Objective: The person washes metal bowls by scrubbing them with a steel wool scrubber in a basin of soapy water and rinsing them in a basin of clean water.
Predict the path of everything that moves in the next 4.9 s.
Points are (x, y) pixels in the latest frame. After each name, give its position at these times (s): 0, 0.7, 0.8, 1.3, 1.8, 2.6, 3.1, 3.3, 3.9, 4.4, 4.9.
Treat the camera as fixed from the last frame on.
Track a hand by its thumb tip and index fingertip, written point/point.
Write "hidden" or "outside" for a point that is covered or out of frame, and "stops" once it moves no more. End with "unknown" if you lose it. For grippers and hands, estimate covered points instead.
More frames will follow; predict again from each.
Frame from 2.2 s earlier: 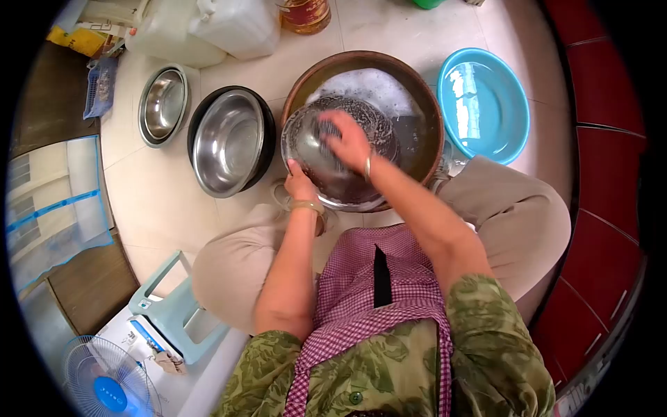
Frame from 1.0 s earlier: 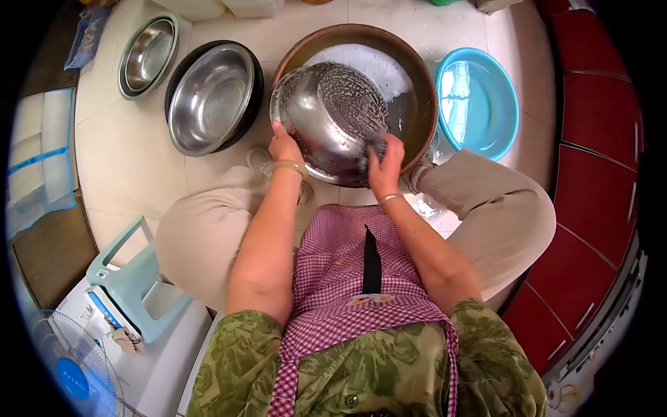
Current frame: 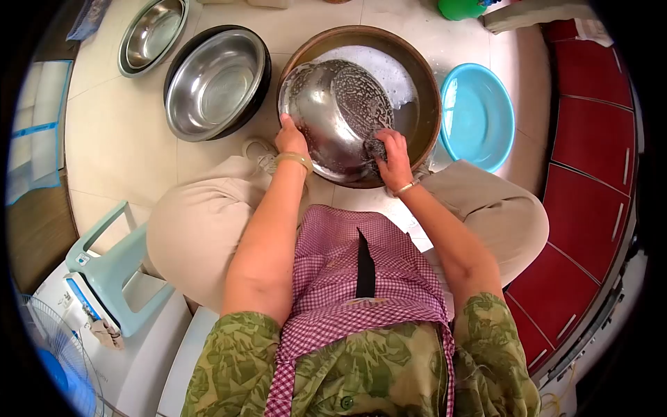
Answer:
steel wool scrubber: (375, 148) (363, 143) (356, 131) (360, 133) (365, 132) (335, 98) (356, 128) (324, 74) (359, 75) (302, 88) (385, 112)
left hand: (282, 113)/(294, 122) (282, 115)/(294, 126) (284, 114)/(295, 126) (283, 115)/(297, 127) (283, 116)/(296, 128) (288, 127)/(299, 137) (289, 126)/(299, 135) (287, 127)/(297, 134) (285, 123)/(301, 130) stops
right hand: (375, 152)/(371, 133) (364, 149)/(365, 129) (353, 139)/(355, 120) (358, 142)/(361, 121) (361, 141)/(365, 122) (327, 107)/(332, 89) (353, 134)/(354, 117) (321, 78)/(325, 66) (356, 77)/(363, 70) (308, 92)/(305, 81) (378, 118)/(382, 104)

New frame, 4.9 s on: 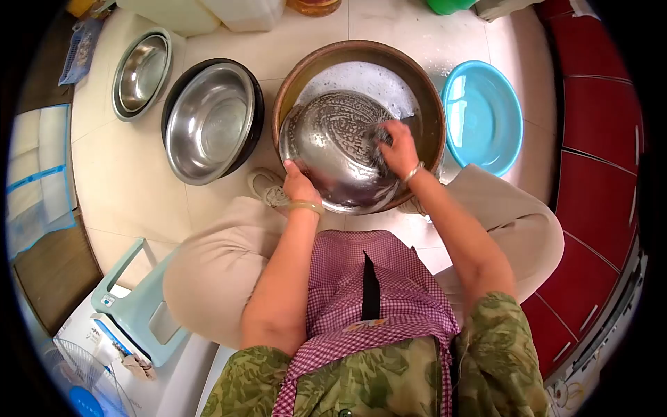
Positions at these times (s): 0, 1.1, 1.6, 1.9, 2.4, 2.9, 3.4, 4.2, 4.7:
large stainless steel bowl: (341, 151) (340, 150) (333, 142) (337, 140) (325, 134) stops
steel wool scrubber: (382, 136) (379, 123) (391, 135) (388, 125) (374, 147) (380, 125) (375, 132) (369, 139) (346, 84)
left hand: (284, 162)/(301, 159) (285, 159)/(302, 162) (278, 133)/(288, 138) (296, 142)/(308, 153) (272, 138)/(286, 140) (276, 140)/(286, 141) (278, 140)/(288, 142) (280, 141)/(287, 142) (279, 146)/(289, 148)
right hand: (377, 143)/(379, 128) (376, 134)/(375, 119) (387, 140)/(391, 129) (381, 130)/(386, 117) (369, 151)/(374, 137) (373, 130)/(378, 117) (373, 139)/(376, 124) (371, 144)/(373, 129) (343, 91)/(345, 77)

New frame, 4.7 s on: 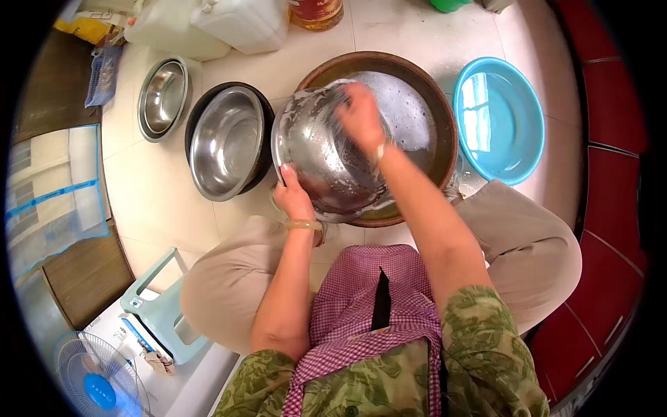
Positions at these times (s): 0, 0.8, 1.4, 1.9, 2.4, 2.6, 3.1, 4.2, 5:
large stainless steel bowl: (332, 151) (337, 156) (378, 172) (365, 155) (368, 141) (366, 131) (366, 130) (356, 150) (356, 130)
steel wool scrubber: (343, 101) (410, 150) (460, 158) (415, 158) hidden hidden hidden (397, 162) hidden
left hand: (283, 167)/(295, 167) (281, 165)/(299, 161) (380, 208)/(368, 209) (327, 200)/(311, 169) (335, 184)/(335, 193) (326, 159)/(318, 167) (334, 168)/(327, 172) (316, 159)/(304, 152) (343, 185)/(327, 184)
right hand: (341, 109)/(341, 94) (401, 149)/(407, 149) (460, 150)/(467, 144) (411, 166)/(417, 153) (390, 168)/(392, 165) (382, 169)/(385, 167) (391, 161)/(394, 159) (400, 166)/(407, 157) (390, 175)/(391, 171)

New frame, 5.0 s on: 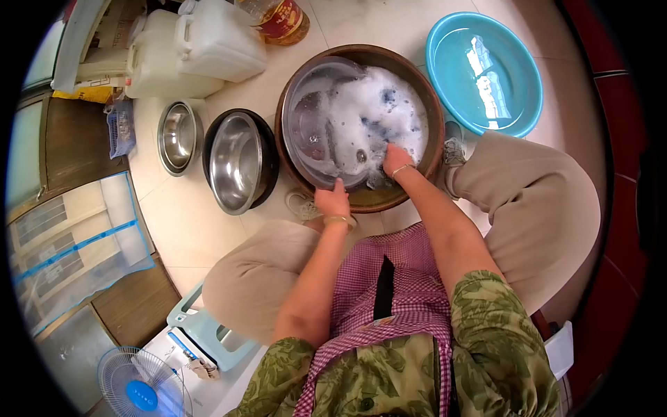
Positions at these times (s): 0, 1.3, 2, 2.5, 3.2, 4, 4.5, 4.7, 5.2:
large stainless steel bowl: (342, 123) (289, 133) (514, 35) (495, 67) (484, 66) stops
left hand: (338, 176)/(326, 179) (267, 197)/(261, 203) (233, 132)/(245, 136) (267, 112)/(277, 120) (276, 122)/(282, 130) (300, 116)/(306, 125) (307, 120)/(311, 127) (313, 119)/(317, 127) (320, 124)/(325, 131)
right hand: (388, 157)/(389, 154) (370, 82)/(347, 55) (561, 64)/(568, 64) (535, 99)/(545, 103) (467, 100)/(475, 98) (453, 85)/(446, 82) (441, 86)/(447, 84) (444, 94)/(449, 86) (455, 76)/(460, 74)

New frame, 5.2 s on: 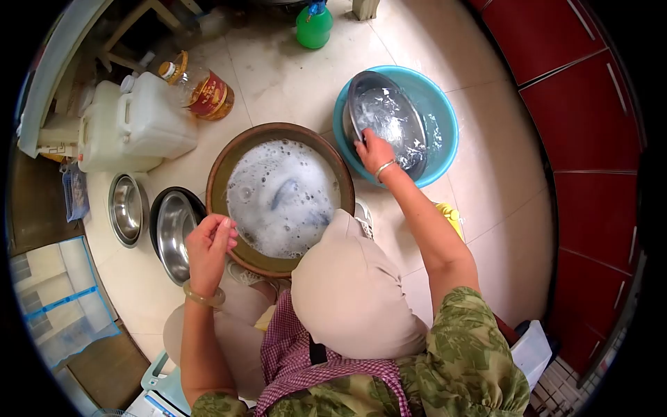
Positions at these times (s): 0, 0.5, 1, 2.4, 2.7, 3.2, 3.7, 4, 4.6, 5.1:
large stainless steel bowl: (386, 123) (416, 121) (293, 145) (184, 218) (190, 225) (199, 225) (234, 236) (257, 226) (265, 223) (269, 229)
steel wool scrubber: hidden hidden hidden hidden hidden hidden (285, 216) (283, 219) (237, 238) (250, 246)
blue cloth: (285, 193) (285, 193) hidden (284, 219) (262, 191) (253, 197) stops
left hand: (228, 222)/(233, 226) (224, 229)/(222, 243) (186, 259)/(216, 224) (184, 265)/(178, 255) (187, 269)/(166, 257) (194, 270)/(174, 258) (222, 272)/(209, 257) (239, 262)/(228, 250) (237, 254)/(232, 253) (243, 261)/(237, 255)
right hand: (357, 142)/(363, 137) (464, 86)/(451, 88) (312, 151)/(301, 113) (290, 198)/(294, 187) (287, 170)/(284, 155) (295, 235)/(292, 226) (283, 218)/(287, 203) (291, 218)/(285, 209) (244, 242)/(241, 235) (256, 253)/(251, 249)

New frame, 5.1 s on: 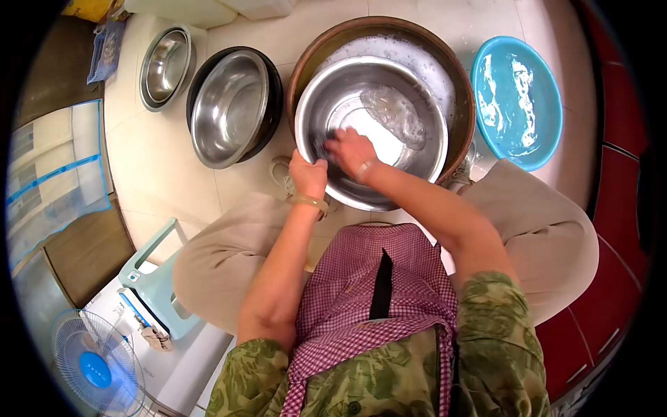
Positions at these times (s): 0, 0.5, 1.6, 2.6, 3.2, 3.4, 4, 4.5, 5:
large stainless steel bowl: (371, 132) (358, 123) (361, 114) (351, 126) (345, 117) (340, 118) (345, 117) (346, 112) (359, 115)
steel wool scrubber: (331, 143) (393, 113) (388, 80) (312, 134) (324, 60) (360, 80) hidden hidden hidden
left hand: (320, 159)/(314, 148) (319, 154)/(313, 144) (329, 156)/(322, 143) (319, 162)/(310, 162) (320, 159)/(311, 148) (319, 157)/(305, 146) (320, 155)/(309, 146) (326, 154)/(313, 143) (326, 143)/(320, 143)
right hand: (336, 155)/(331, 148) (395, 126)/(394, 121) (391, 89)/(388, 85) (304, 138)/(303, 133) (323, 70)/(326, 52) (365, 87)/(361, 79) (373, 149)/(370, 145) (377, 103)/(378, 103) (365, 159)/(367, 151)

